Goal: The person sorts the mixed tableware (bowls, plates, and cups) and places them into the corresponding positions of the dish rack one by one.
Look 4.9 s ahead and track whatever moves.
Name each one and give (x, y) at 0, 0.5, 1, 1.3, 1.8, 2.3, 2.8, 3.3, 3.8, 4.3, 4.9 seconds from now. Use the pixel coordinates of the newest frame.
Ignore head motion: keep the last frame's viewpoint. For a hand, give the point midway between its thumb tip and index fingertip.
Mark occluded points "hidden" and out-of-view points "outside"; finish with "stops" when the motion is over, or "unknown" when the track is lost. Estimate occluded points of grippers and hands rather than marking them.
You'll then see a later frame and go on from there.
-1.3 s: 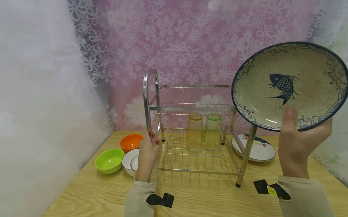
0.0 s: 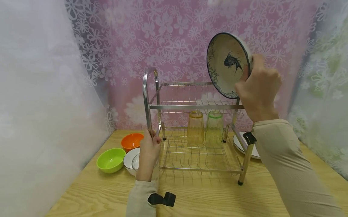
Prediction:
blue fish-pattern plate: (229, 65) (231, 78) (228, 83) (228, 84) (234, 84) stops
white floral plate: (251, 148) (251, 148) (251, 148) (251, 148) (251, 148) (251, 148) (251, 148) (257, 146) (257, 148) (257, 149) (268, 143)
right hand: (251, 66) (250, 79) (246, 72) (246, 70) (245, 73) (282, 88) (268, 146) (270, 156) (264, 155) (262, 155) (268, 154)

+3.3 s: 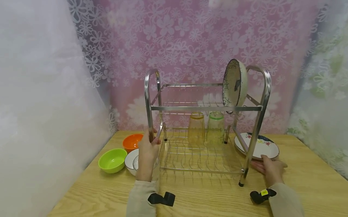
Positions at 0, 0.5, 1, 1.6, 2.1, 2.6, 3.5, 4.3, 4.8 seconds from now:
white floral plate: (257, 146) (257, 148) (257, 149) (268, 143) (263, 134) (274, 110) (293, 93) (283, 85) (269, 71)
right hand: (271, 156) (265, 156) (264, 156) (270, 155) (265, 142) (274, 127) (294, 111) (301, 99) (298, 82)

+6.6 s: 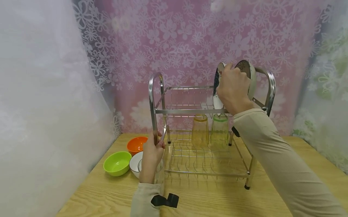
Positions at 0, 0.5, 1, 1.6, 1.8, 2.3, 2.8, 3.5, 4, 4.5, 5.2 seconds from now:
clear glass tumbler: (140, 167) (140, 167) (140, 167) (140, 167) (140, 167) (140, 167) (140, 167) (140, 167) (140, 167) (152, 177) (172, 178)
left hand: (166, 139) (166, 139) (166, 138) (165, 139) (166, 138) (166, 139) (166, 139) (148, 136) (149, 166) (157, 173) (180, 180)
right hand: (231, 74) (227, 71) (234, 66) (277, 100) (269, 114) (249, 147) (249, 151) stops

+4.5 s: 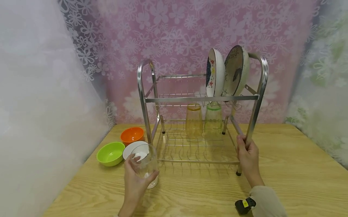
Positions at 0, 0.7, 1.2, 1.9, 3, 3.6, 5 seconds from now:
clear glass tumbler: (145, 166) (165, 166) (178, 151) (175, 125) (173, 118) (174, 118) (174, 122)
left hand: (150, 162) (172, 168) (184, 145) (176, 124) (175, 118) (177, 120) (178, 131)

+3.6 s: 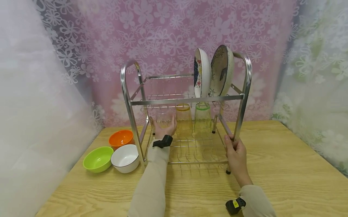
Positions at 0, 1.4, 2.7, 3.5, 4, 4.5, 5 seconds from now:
left hand: (167, 121) (168, 132) (138, 165) (129, 159) (130, 155) (130, 154) (128, 157)

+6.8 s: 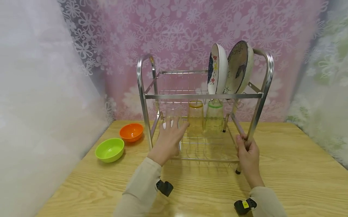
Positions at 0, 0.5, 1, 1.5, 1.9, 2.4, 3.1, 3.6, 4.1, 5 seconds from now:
left hand: (186, 136) (183, 133) (180, 141) (183, 140) (190, 139) (183, 131) (175, 136) (152, 127) (138, 131) (119, 144)

